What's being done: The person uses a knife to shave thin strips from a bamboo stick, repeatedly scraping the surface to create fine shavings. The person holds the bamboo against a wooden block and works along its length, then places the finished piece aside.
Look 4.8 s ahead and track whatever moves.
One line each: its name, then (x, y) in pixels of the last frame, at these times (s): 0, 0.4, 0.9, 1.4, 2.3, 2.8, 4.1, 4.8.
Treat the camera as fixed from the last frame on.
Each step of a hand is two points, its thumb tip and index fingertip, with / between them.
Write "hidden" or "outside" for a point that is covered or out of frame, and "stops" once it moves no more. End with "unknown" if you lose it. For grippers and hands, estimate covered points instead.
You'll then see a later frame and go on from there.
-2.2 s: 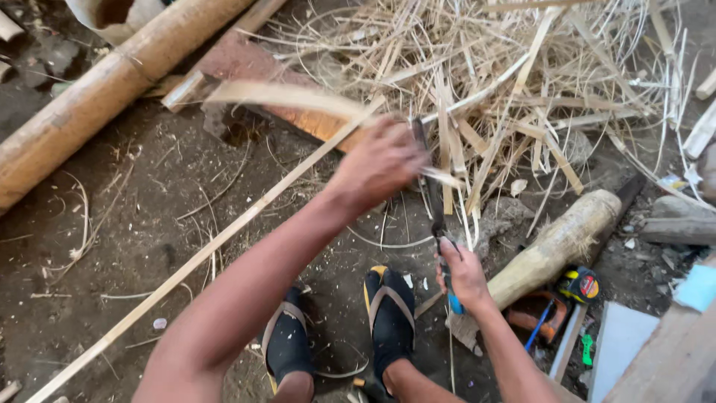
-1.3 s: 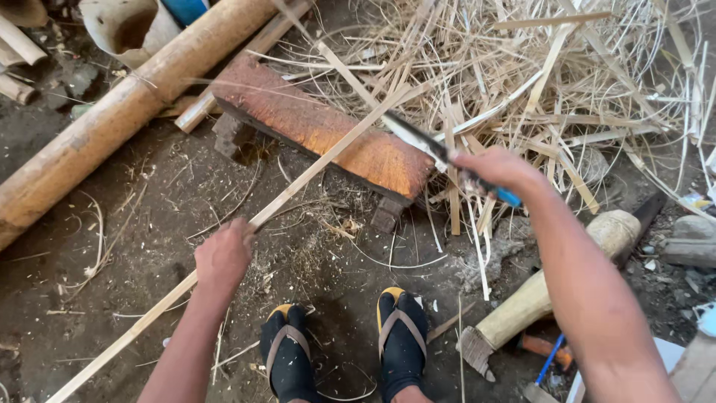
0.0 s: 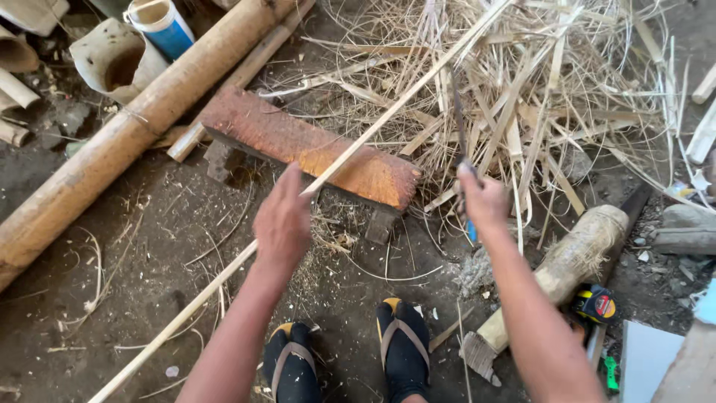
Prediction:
long knife with black and blue handle: (462, 140) (429, 173) (406, 195) (387, 197) (381, 199) (351, 213) (370, 190) (328, 266)
long thin bamboo strip: (313, 187) (309, 201) (291, 204) (323, 206) (372, 143) (365, 148) (370, 149) (358, 166)
left hand: (299, 198)/(290, 174) (208, 305)/(209, 296) (247, 286)/(213, 256) (327, 222)/(311, 191) (237, 292)/(237, 293) (254, 288)/(250, 301) (261, 284)/(254, 296) (226, 323)/(218, 339)
right hand: (461, 178)/(457, 200) (432, 204)/(431, 222) (410, 233)/(416, 245) (403, 248)/(417, 248) (392, 253)/(413, 248) (375, 256)/(401, 250) (388, 236)/(415, 231) (376, 280)/(398, 261)

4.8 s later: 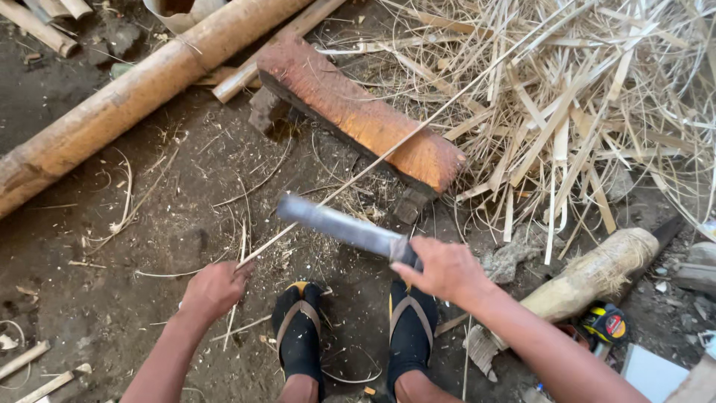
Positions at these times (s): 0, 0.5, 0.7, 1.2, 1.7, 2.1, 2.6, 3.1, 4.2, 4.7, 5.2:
long knife with black and blue handle: (358, 233) (427, 164) (354, 226) (429, 153) (380, 191) (405, 168) (452, 132) (375, 183) (488, 123) (363, 198) (389, 172)
long thin bamboo strip: (403, 141) (438, 118) (447, 116) (413, 136) (426, 122) (414, 129) (387, 144) (420, 123) (363, 163) (374, 162) (356, 174)
left hand: (244, 270)/(233, 283) (292, 230)/(278, 244) (302, 244)/(299, 245) (250, 264)/(243, 278) (285, 245)/(278, 251) (258, 264)/(254, 270) (214, 285)/(204, 295) (341, 189)/(340, 197) (222, 274)/(219, 285) (302, 228)/(292, 240) (275, 251)/(264, 263)
right hand: (404, 255)/(426, 242) (443, 204)/(457, 219) (402, 250)/(426, 241) (445, 202)/(464, 206) (411, 235)/(439, 238) (427, 211)/(449, 220) (460, 172)/(480, 186) (417, 212)/(439, 215) (483, 167)/(498, 188) (393, 244)/(418, 247) (416, 216)/(440, 220)

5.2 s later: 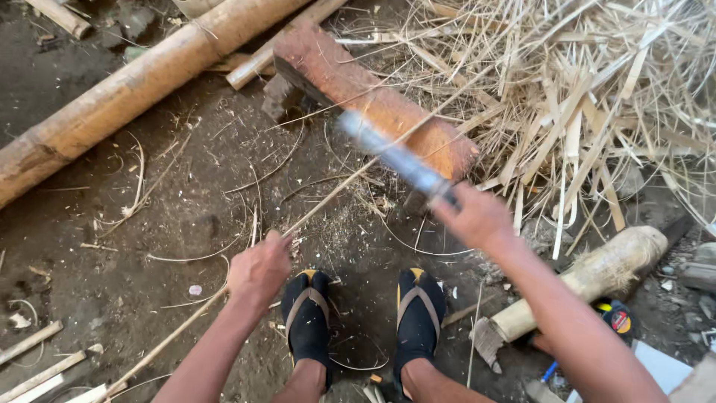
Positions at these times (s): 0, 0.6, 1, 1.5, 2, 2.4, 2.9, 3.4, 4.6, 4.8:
long knife with black and blue handle: (403, 162) (497, 107) (370, 198) (371, 201) (405, 172) (472, 123) (357, 215) (361, 222) (402, 176) (447, 142)
long thin bamboo strip: (369, 163) (361, 162) (390, 155) (380, 167) (368, 176) (362, 177) (383, 160) (367, 173) (387, 158) (359, 176)
left hand: (287, 238)/(275, 250) (232, 263)/(217, 273) (308, 217)/(300, 229) (301, 233)/(298, 236) (273, 259)/(268, 262) (245, 277)/(239, 277) (301, 231)/(295, 240) (274, 250)/(267, 253) (366, 190)/(363, 191) (311, 222)/(302, 233)
right hand: (429, 207)/(452, 212) (493, 153)/(503, 170) (406, 229)/(430, 231) (404, 241)/(430, 237) (435, 210)/(461, 213) (478, 173)/(502, 184) (398, 248)/(423, 248) (409, 248)/(429, 235) (438, 208)/(463, 209) (456, 191)/(482, 196)

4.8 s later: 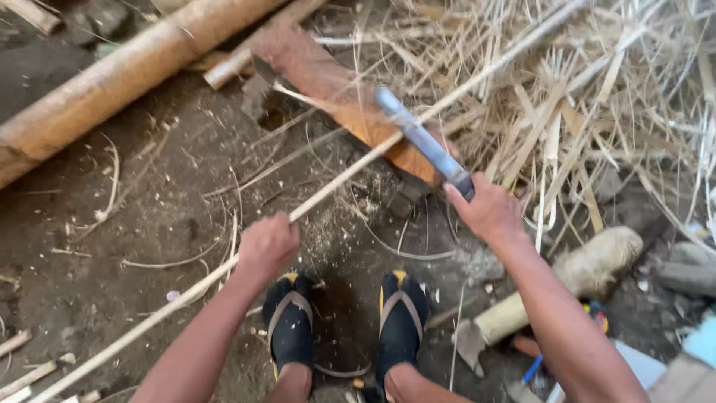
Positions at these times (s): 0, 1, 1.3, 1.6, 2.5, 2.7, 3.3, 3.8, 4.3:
long knife with black and blue handle: (428, 146) (499, 119) (329, 226) (357, 202) (493, 114) (417, 164) (366, 197) (463, 125) (339, 218)
long thin bamboo strip: (341, 179) (312, 193) (336, 180) (329, 190) (319, 192) (323, 194) (318, 198) (307, 200) (323, 192)
left hand: (292, 226)/(283, 237) (199, 280)/(190, 293) (286, 229)/(279, 243) (284, 233)/(271, 249) (228, 268)/(214, 277) (287, 222)/(268, 232) (269, 233)/(255, 251) (213, 262)/(190, 279) (280, 218)/(270, 230)
right hand: (436, 195)/(463, 200) (499, 163)/(518, 182) (382, 244)/(407, 239) (389, 240)/(413, 238) (495, 165)/(502, 179) (435, 203)/(453, 215) (406, 233)/(428, 233) (474, 167)/(480, 182) (385, 252)/(412, 250)

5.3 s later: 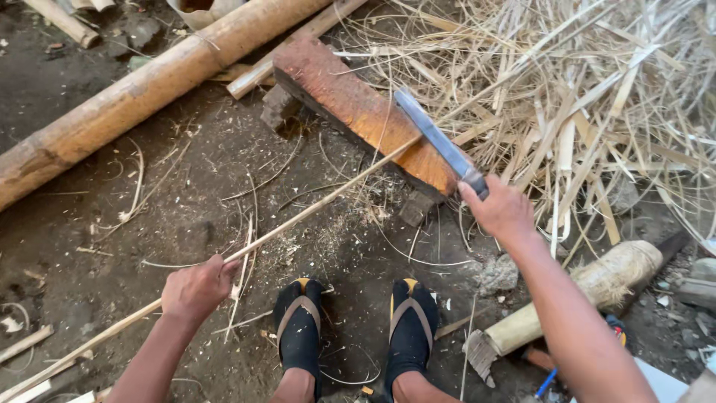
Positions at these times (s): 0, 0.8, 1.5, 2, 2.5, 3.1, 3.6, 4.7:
long knife with black and blue handle: (443, 146) (452, 148) (440, 149) (383, 196) (452, 143) (427, 165) (417, 168) (436, 159)
long thin bamboo strip: (319, 205) (335, 200) (328, 197) (347, 190) (331, 201) (325, 201) (336, 197) (328, 196)
left hand: (235, 262)/(219, 274) (275, 244)/(272, 249) (273, 234)/(258, 252) (339, 203)/(332, 214) (273, 241)/(259, 255) (274, 243)/(262, 250) (288, 230)/(279, 245) (284, 224)/(276, 232)
right hand: (452, 189)/(478, 197) (461, 191)/(481, 201) (448, 192)/(470, 202) (419, 226)/(443, 225) (457, 192)/(478, 206) (445, 204)/(465, 213) (431, 214)/(454, 227) (456, 206)/(474, 213)

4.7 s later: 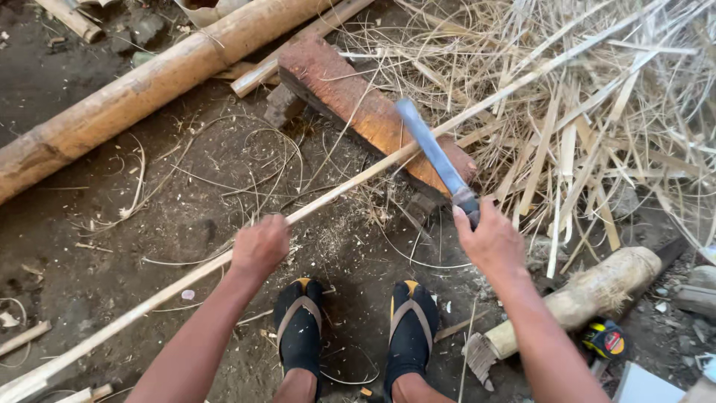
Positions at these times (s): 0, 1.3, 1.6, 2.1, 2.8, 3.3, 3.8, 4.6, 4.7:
long knife with black and blue handle: (440, 160) (364, 226) (486, 140) (368, 205) (477, 138) (373, 212) (431, 164) (349, 225) (389, 182)
long thin bamboo strip: (330, 196) (328, 203) (320, 202) (326, 199) (302, 213) (338, 195) (320, 205) (329, 199) (325, 202)
left hand: (286, 223)/(278, 231) (258, 254)/(249, 259) (231, 265)/(226, 266) (307, 217)/(300, 229) (208, 277)/(198, 284) (323, 212)/(314, 215) (261, 249)/(249, 255) (290, 234)/(280, 246) (286, 237)/(278, 244)
right hand: (459, 207)/(477, 215) (422, 250)/(441, 233) (489, 187)/(510, 198) (407, 241)/(431, 242) (476, 191)/(496, 204) (418, 239)/(442, 228) (437, 218)/(459, 223) (395, 254)/(422, 242) (415, 227)/(442, 226)

